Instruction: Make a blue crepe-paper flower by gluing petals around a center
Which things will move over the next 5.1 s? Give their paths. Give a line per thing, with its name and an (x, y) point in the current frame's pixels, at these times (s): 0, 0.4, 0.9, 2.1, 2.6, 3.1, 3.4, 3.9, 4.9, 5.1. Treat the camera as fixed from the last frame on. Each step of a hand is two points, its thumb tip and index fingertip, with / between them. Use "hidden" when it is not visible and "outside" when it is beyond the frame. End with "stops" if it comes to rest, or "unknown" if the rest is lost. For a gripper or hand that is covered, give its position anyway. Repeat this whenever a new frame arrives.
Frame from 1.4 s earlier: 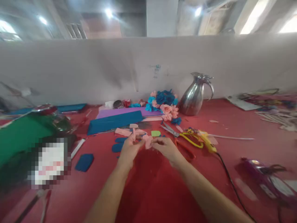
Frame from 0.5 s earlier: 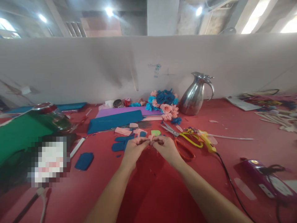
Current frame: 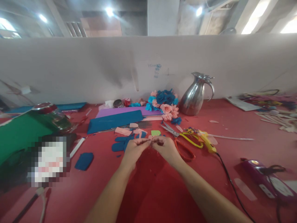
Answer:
pink crepe-paper petal: (151, 139) (150, 140) (148, 136) (152, 141) (152, 140) (148, 138) (148, 137) (144, 134) (137, 131) (132, 129)
thin pink paper-wrapped stem: (140, 136) (140, 136) (133, 134) (140, 138) (140, 137) (137, 136) (136, 136) (132, 134) (125, 132) (120, 132)
scissors with yellow and red handles: (182, 137) (182, 137) (182, 137) (182, 137) (182, 137) (182, 137) (182, 137) (180, 138) (167, 148) (169, 150)
left hand: (152, 141)/(152, 140) (150, 141)/(151, 143) (144, 139)/(142, 140) (154, 146)/(154, 144) (155, 141)/(153, 143) (149, 139)/(147, 140) (149, 139)/(146, 139) (146, 136)/(144, 139) (140, 133)/(138, 136) (134, 131)/(132, 134)
right hand: (152, 144)/(150, 145) (152, 144)/(150, 145) (154, 140)/(154, 142) (153, 141)/(152, 139) (155, 142)/(154, 135) (178, 145)/(176, 143) (184, 148)/(183, 143) (184, 153)/(182, 150) (182, 167)/(179, 168) (204, 159)/(202, 155)

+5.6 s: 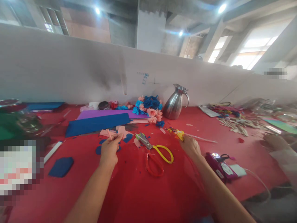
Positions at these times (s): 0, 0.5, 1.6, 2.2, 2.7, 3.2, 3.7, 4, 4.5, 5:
pink crepe-paper petal: (122, 131) (124, 133) (122, 134) (124, 134) (129, 135) (123, 133) (124, 133) (125, 135) (128, 135) (127, 137)
thin pink paper-wrapped stem: (110, 134) (110, 135) (109, 140) hidden hidden hidden hidden hidden hidden hidden
scissors with yellow and red handles: (154, 150) (152, 151) (139, 173) (138, 169) (141, 161) (138, 172) (136, 172) (138, 168) (139, 164) (138, 166)
left hand: (125, 134)/(122, 136) (126, 135)/(123, 138) (124, 135)/(122, 138) (126, 136)/(123, 138) (131, 138)/(125, 142) (124, 136)/(123, 138) (126, 135)/(123, 139) (128, 135)/(123, 140) (132, 140)/(126, 141) (128, 135)/(124, 139)
right hand: (182, 140)/(182, 140) (157, 166)/(155, 153) (151, 169)/(136, 190) (149, 167)/(136, 185) (148, 157)/(137, 172) (149, 175)/(137, 189) (144, 173)/(134, 182) (139, 175)/(131, 172) (143, 160)/(131, 175) (141, 162)/(131, 182)

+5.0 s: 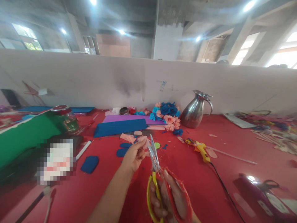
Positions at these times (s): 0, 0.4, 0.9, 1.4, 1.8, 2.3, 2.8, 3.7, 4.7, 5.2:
pink crepe-paper petal: (145, 142) (145, 142) (144, 143) (144, 142) (144, 143) (144, 143) (144, 143) (150, 149) (153, 147) (153, 146)
thin pink paper-wrapped stem: hidden (133, 143) (135, 143) (136, 142) (137, 141) (137, 141) (135, 140) hidden (140, 141) (142, 143)
scissors with yellow and red handles: (158, 173) (161, 175) (161, 174) (164, 173) (164, 173) (166, 173) (173, 165) (183, 155) stops
left hand: (146, 139)/(143, 143) (149, 142)/(143, 146) (149, 143)/(145, 145) (150, 143)/(144, 147) (151, 144)/(146, 147) (151, 144)/(147, 148) (149, 143)/(144, 146) (155, 149)/(151, 146) (149, 147)/(148, 144) (155, 150)/(151, 146)
right hand: (161, 169)/(150, 189) (166, 167)/(157, 191) (169, 166)/(160, 196) (173, 163)/(164, 196) (167, 164)/(165, 192) (173, 162)/(167, 194) unknown

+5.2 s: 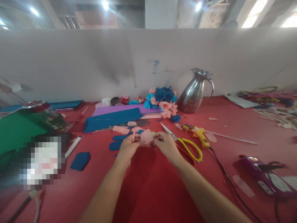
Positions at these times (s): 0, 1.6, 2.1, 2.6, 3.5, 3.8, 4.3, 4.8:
pink crepe-paper petal: (147, 138) (146, 140) (142, 150) (143, 151) (143, 151) (144, 150) (144, 150) (147, 151)
thin pink paper-wrapped stem: (134, 136) (133, 135) (133, 137) (137, 136) (139, 137) (139, 137) (138, 137) (142, 136)
yellow hot glue gun: (200, 134) (199, 132) (175, 137) (169, 140) (159, 145) (161, 144) (164, 141) (196, 129)
left hand: (148, 141)/(144, 137) (145, 139)/(143, 139) (142, 146)/(139, 147) (140, 149)/(140, 148) (142, 149)/(141, 150) (141, 150)/(140, 150) (141, 149)/(140, 150) (146, 148)/(145, 149)
right hand: (154, 141)/(153, 139) (199, 138)/(203, 141) (174, 141)/(174, 140) unknown

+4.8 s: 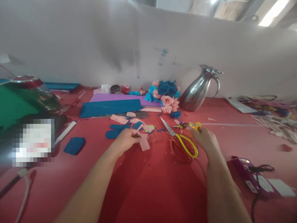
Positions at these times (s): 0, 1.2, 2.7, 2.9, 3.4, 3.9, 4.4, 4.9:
pink crepe-paper petal: (144, 142) (163, 130) (160, 132) stops
thin pink paper-wrapped stem: (140, 128) (147, 123) (145, 134) (145, 134) (145, 134) (146, 134) (151, 133) (154, 136)
left hand: (143, 139)/(142, 140) (151, 131)/(152, 135) (157, 138)/(156, 145) (157, 138)/(155, 146) (157, 138)/(155, 146) (160, 139)/(157, 148) (158, 136)/(158, 138) (157, 136)/(154, 138)
right hand: (192, 127)/(195, 132) (167, 126)/(166, 128) (163, 128)/(163, 131) (162, 128)/(163, 131) (159, 133)/(162, 131) (159, 134)/(162, 131) (160, 133)/(163, 131) (158, 134)/(161, 132)

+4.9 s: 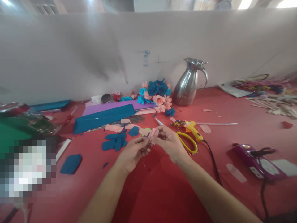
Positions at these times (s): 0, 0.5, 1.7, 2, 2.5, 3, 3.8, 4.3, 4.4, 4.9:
pink crepe-paper petal: (154, 134) (154, 134) (149, 130) (145, 131) (144, 132) (143, 132) (141, 133) (142, 132) (142, 133) (143, 134)
left hand: (152, 140)/(150, 142) (152, 139)/(152, 142) (148, 136)/(147, 137) (148, 137)/(145, 138) (149, 138)/(146, 140) (148, 138)/(145, 141) (149, 140)/(145, 142) (149, 140)/(147, 141) (150, 141)/(146, 143) (151, 144)/(149, 143)
right hand: (152, 138)/(154, 135) (153, 136)/(154, 134) (145, 145)/(145, 144) (146, 145)/(144, 146) (147, 144)/(146, 148) (146, 145)/(146, 150) (145, 146)/(145, 150) (144, 145)/(146, 150) (144, 146)/(146, 150) (150, 146)/(145, 148)

